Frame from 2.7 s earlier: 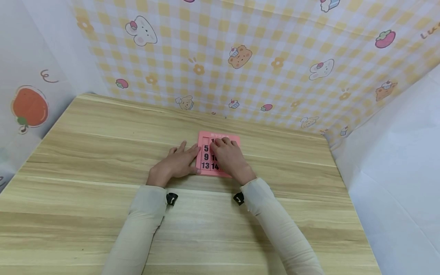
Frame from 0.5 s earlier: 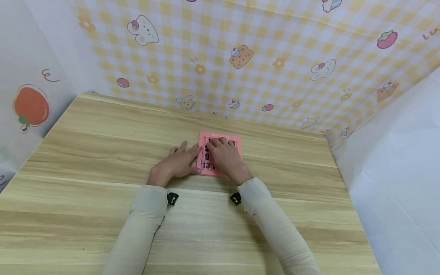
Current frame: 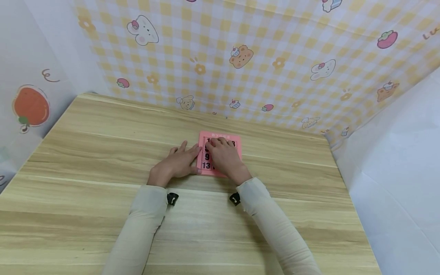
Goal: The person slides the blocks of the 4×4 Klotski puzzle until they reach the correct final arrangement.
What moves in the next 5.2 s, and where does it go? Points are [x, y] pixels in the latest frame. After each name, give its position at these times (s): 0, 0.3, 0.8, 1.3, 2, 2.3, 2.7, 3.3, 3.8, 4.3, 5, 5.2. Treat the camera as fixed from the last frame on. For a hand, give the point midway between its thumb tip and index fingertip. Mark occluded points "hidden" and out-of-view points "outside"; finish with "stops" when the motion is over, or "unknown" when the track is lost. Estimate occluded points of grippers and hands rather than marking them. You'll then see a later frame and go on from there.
right hand: [206, 149] [206, 149] [205, 149] [206, 149] [212, 148] [214, 148] [218, 150] [221, 150] [221, 149] [219, 150] stops

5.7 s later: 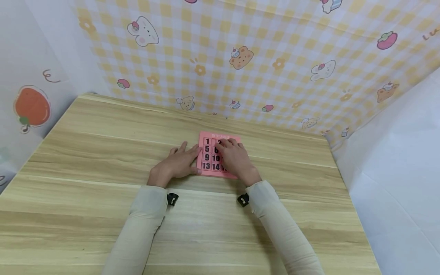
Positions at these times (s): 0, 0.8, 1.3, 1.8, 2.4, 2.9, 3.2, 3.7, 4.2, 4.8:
right hand: [215, 150] [214, 150] [213, 149] [213, 150] [212, 150] [217, 147] [222, 148] [223, 149] [227, 150] [231, 150]

